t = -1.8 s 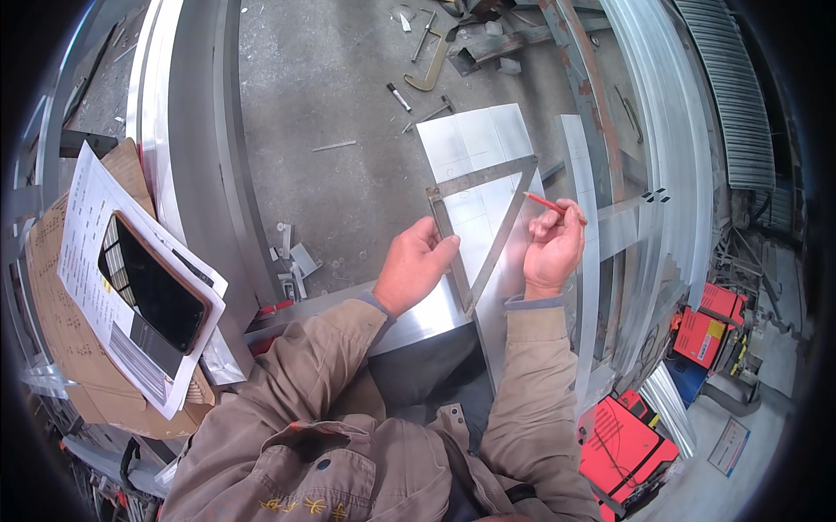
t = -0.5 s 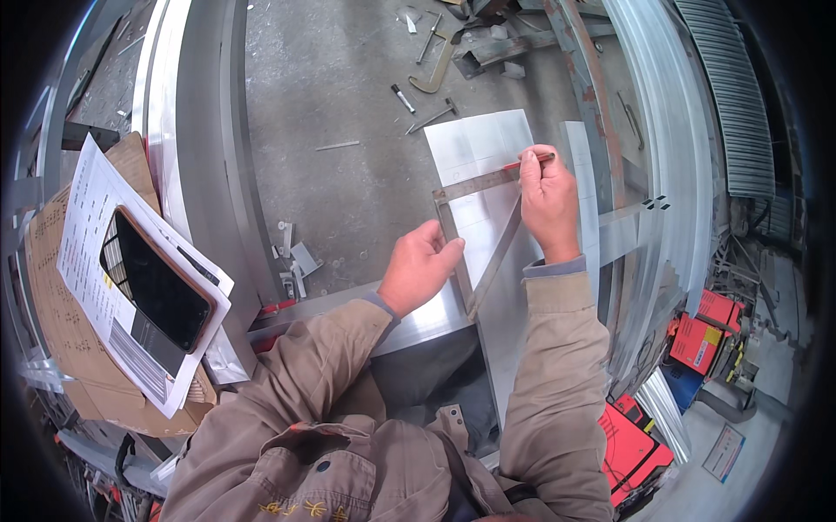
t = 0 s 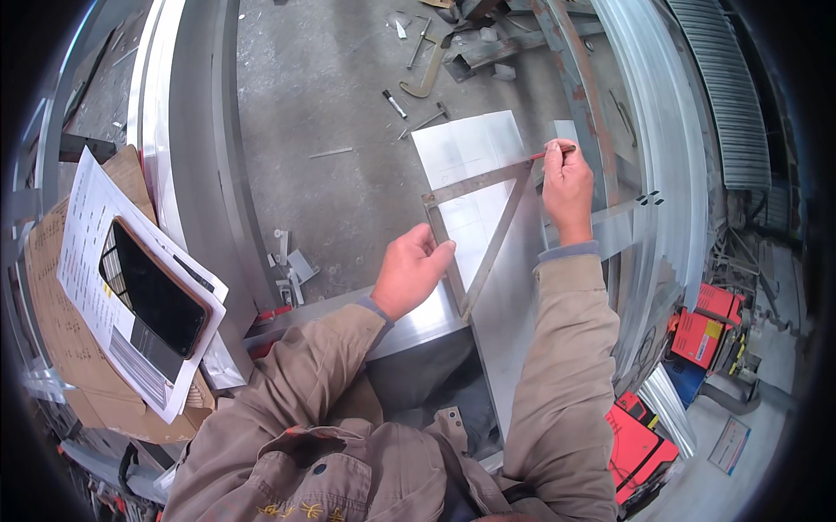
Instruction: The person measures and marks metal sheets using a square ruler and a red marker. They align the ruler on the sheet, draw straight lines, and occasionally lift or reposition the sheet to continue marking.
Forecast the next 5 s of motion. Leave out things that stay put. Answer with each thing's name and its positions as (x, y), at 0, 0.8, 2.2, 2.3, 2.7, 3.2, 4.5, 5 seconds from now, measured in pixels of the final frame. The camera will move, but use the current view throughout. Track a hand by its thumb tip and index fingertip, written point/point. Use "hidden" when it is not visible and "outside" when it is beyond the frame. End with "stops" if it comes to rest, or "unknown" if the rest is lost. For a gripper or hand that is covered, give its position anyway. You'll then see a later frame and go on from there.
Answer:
metal triangular square ruler: (474, 224) (481, 264) stops
red marking pencil: (551, 151) (556, 245) (557, 252) (557, 251) (547, 213) (543, 214) (521, 202) (514, 204)
left hand: (453, 244)/(431, 258) (460, 290)/(442, 301) (458, 283)/(444, 291) stops
right hand: (553, 145)/(547, 150) (554, 245)/(550, 232) (555, 260)/(553, 245) (556, 257)/(554, 241) (555, 214)/(541, 200) (548, 215)/(536, 204) (526, 193)/(513, 196) (516, 194)/(506, 201)

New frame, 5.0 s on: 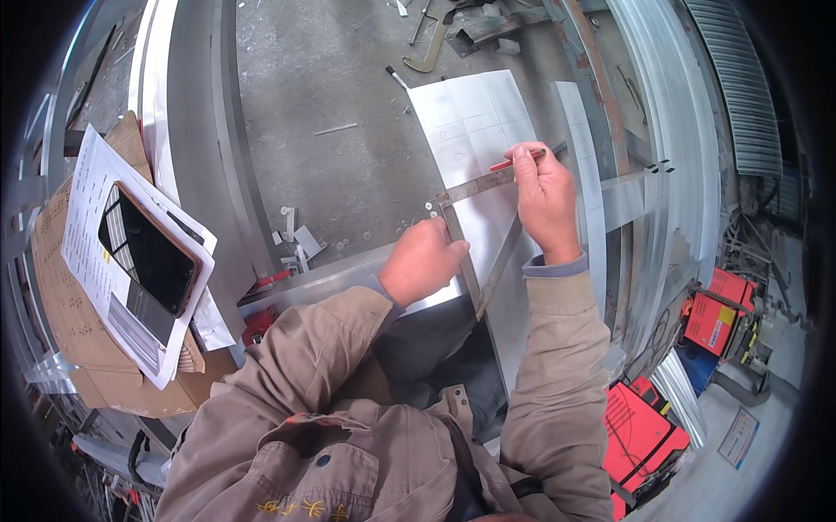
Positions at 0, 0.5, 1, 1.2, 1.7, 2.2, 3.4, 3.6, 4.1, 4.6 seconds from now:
red marking pencil: (516, 161) (505, 162) (521, 149) (507, 150) (495, 148) (527, 144) (544, 146) (546, 145) (519, 149) (507, 125)
right hand: (517, 149)/(508, 158) (503, 149)/(498, 159) (516, 136)/(515, 148) (503, 137)/(503, 152) (489, 135)/(492, 151) (521, 133)/(522, 146) (546, 141)/(535, 141) (549, 141)/(537, 142) (519, 146)/(511, 144) (506, 120)/(500, 120)

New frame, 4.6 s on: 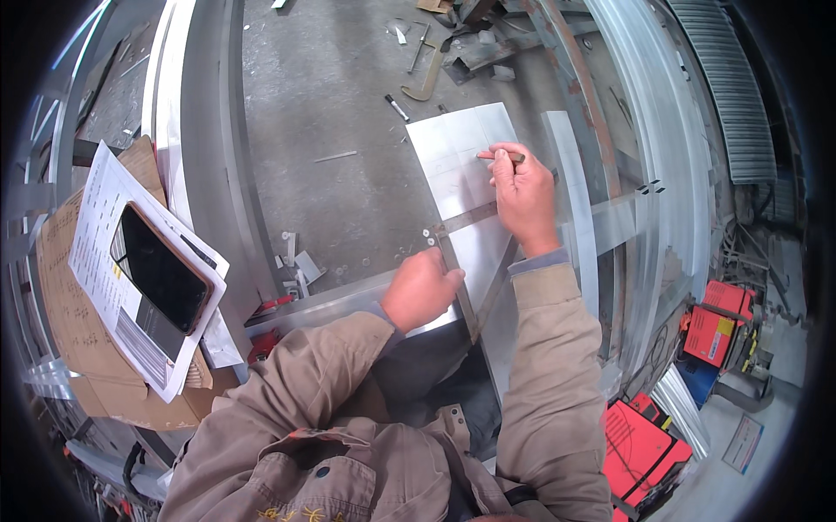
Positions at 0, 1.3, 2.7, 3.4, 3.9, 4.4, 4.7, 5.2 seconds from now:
metal triangular square ruler: (481, 248) (480, 247) (490, 295) stops
red marking pencil: (499, 157) (523, 143) (550, 333) (550, 335) (551, 333) (563, 246) (566, 233) (560, 221)
left hand: (458, 274)/(441, 281) (459, 273)/(441, 282) (471, 315)/(458, 324) (475, 320)/(460, 329) stops
right hand: (498, 152)/(492, 152) (515, 136)/(513, 144) (550, 332)/(545, 320) (550, 334)/(546, 320) (552, 334)/(548, 319) (562, 240)/(554, 240) (565, 225)/(559, 231) (555, 217)/(554, 224)

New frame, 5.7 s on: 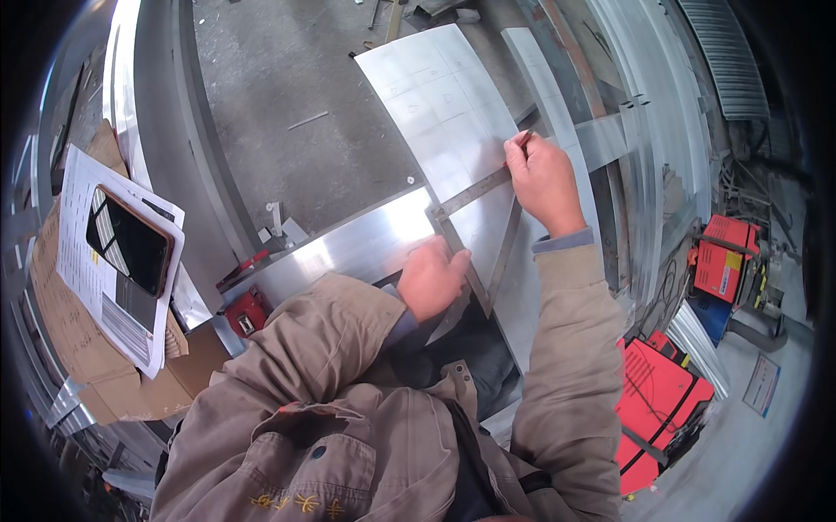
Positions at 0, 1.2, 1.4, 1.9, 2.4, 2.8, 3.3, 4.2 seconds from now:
metal triangular square ruler: (483, 227) (497, 274) (496, 277) (498, 262) (496, 260) (495, 258) (494, 261) (501, 262)
red marking pencil: (520, 145) (552, 232) (549, 231) (557, 257) (548, 257) (541, 256) (556, 232) (561, 192)
left hand: (465, 253)/(455, 262) (480, 295)/(470, 303) (479, 300)/(469, 308) (483, 291)/(475, 297) stops
right hand: (509, 143)/(511, 150) (555, 225)/(546, 225) (549, 223)/(542, 222) (558, 248)/(552, 247) (547, 249)/(541, 249) (542, 248)/(534, 247) (555, 223)/(546, 223) (553, 186)/(553, 190)

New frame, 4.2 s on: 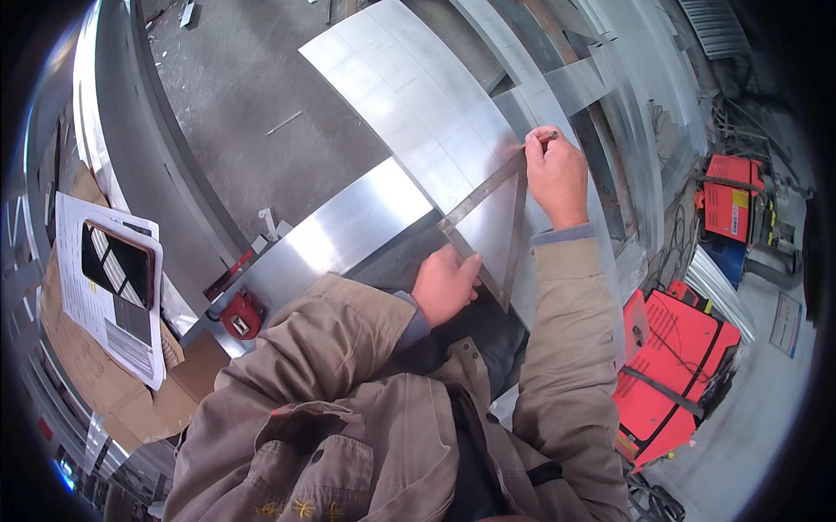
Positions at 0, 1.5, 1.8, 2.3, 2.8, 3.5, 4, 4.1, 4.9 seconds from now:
metal triangular square ruler: (491, 224) (492, 227) (488, 222) (486, 221) (483, 220) (484, 219) (486, 216) (487, 218) (495, 297)
red marking pencil: (539, 141) (553, 140) (540, 150) (528, 151) (490, 165) (508, 151) (538, 126) (551, 121) (528, 157)
left hand: (476, 257)/(472, 264) (479, 255)/(474, 260) (475, 252)/(472, 257) (471, 247)/(469, 253) (472, 247)/(470, 253) (472, 246)/(469, 253) (471, 246)/(469, 250) (471, 247)/(470, 250) (480, 296)/(477, 297)
right hand: (529, 135)/(531, 140) (548, 129)/(546, 140) (533, 139)/(530, 150) (518, 142)/(515, 150) (478, 162)/(479, 167) (495, 148)/(497, 155) (528, 120)/(530, 126) (540, 115)/(541, 122) (518, 151)/(516, 153)

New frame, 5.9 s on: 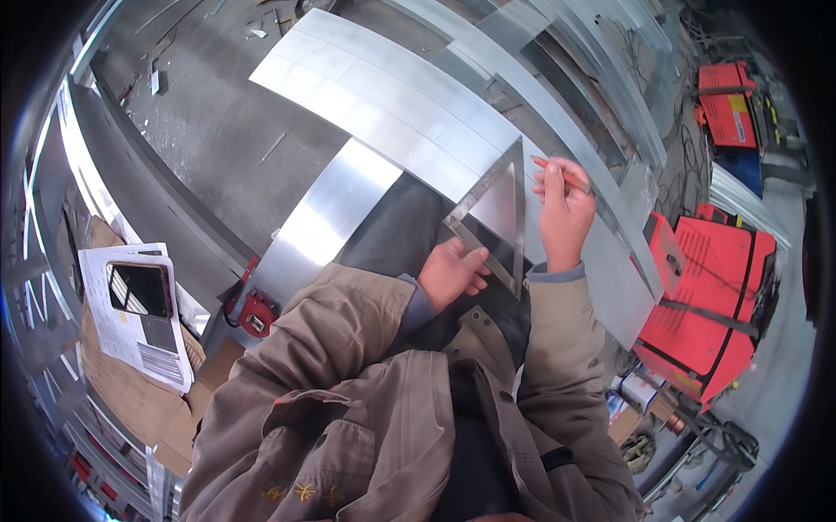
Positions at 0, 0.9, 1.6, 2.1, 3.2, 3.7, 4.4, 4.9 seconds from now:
metal triangular square ruler: (495, 217) (418, 150) stops
red marking pencil: (559, 175) (552, 234) (552, 234) (553, 235) (555, 234) (555, 235) (551, 213) (523, 132)
left hand: (484, 248)/(481, 256) (400, 193)/(417, 174) (393, 184)/(405, 184) (415, 189)/(404, 199) (431, 182)/(418, 194) stops
right hand: (552, 165)/(546, 162) (550, 227)/(544, 218) (550, 228)/(544, 220) (551, 229)/(545, 220) (555, 230)/(549, 221) (556, 229)/(548, 221) (547, 206)/(543, 196) (519, 127)/(513, 121)

